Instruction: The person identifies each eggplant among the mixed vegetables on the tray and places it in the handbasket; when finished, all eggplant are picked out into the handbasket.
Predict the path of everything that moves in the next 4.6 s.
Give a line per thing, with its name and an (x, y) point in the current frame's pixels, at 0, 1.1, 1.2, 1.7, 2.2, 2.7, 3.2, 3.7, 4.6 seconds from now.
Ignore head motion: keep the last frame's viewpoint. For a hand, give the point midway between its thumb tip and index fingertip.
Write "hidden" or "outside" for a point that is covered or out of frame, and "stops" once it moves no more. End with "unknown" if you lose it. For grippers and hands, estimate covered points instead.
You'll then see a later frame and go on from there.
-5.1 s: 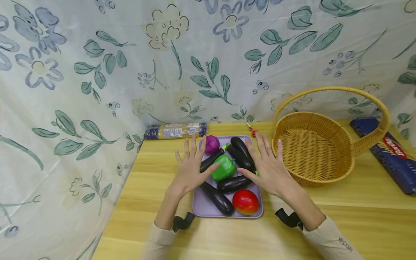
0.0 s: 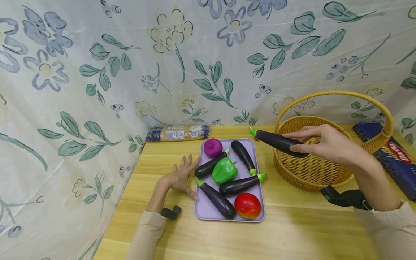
dark purple eggplant with green stem: (281, 143) (321, 132) (321, 133) (318, 139) (316, 142) (314, 146) stops
right hand: (292, 144) (335, 129) (335, 130) (328, 138) unknown

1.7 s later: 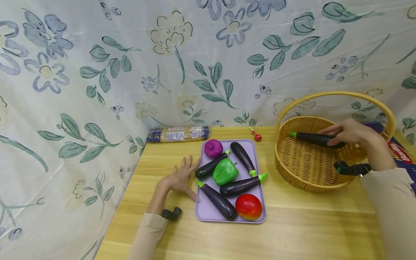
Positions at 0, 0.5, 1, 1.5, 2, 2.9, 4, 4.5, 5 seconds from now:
dark purple eggplant with green stem: (318, 139) (316, 143) (315, 146) stops

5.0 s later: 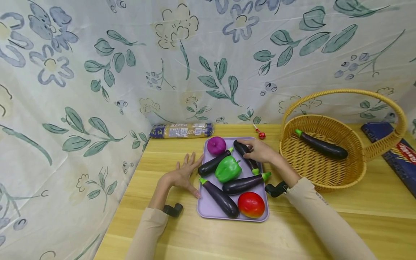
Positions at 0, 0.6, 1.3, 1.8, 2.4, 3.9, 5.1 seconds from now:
dark purple eggplant with green stem: (247, 155) (247, 156) (259, 140) (303, 143) (327, 147) (314, 147) (313, 148)
right hand: (244, 149) (244, 148) (256, 132) (300, 136) (319, 139) (305, 142) (306, 143)

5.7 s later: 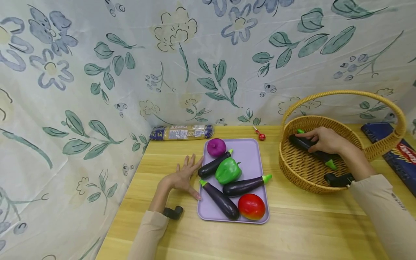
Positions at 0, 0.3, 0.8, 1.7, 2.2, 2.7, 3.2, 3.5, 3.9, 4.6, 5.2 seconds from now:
dark purple eggplant with green stem: (244, 186) (244, 186) (244, 186) (244, 186) (243, 187) (243, 187) (243, 187) (243, 187) (247, 184) (261, 173) (304, 148)
right hand: (307, 144) (306, 140) (302, 142) (251, 187) (248, 188) (247, 188) (248, 189) (248, 189) (252, 186) (267, 176) (311, 153)

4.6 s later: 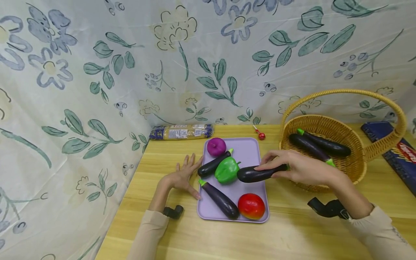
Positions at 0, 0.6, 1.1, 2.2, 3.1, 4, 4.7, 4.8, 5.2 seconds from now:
dark purple eggplant with green stem: (261, 173) (304, 147) (317, 144) (308, 151) (307, 153) stops
right hand: (267, 176) (311, 152) (322, 144) (306, 147) (307, 150) (305, 149) (304, 147) (304, 145) (299, 150)

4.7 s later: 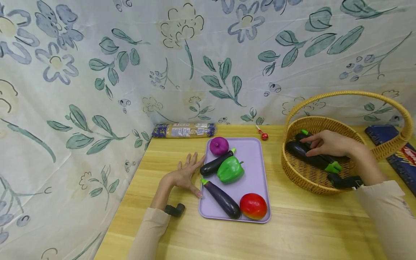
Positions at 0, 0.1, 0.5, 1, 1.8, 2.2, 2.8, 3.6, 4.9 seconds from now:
right hand: (308, 149) (308, 146) (303, 151) (264, 177) (223, 199) (221, 200) (220, 201) (218, 201) (218, 195)

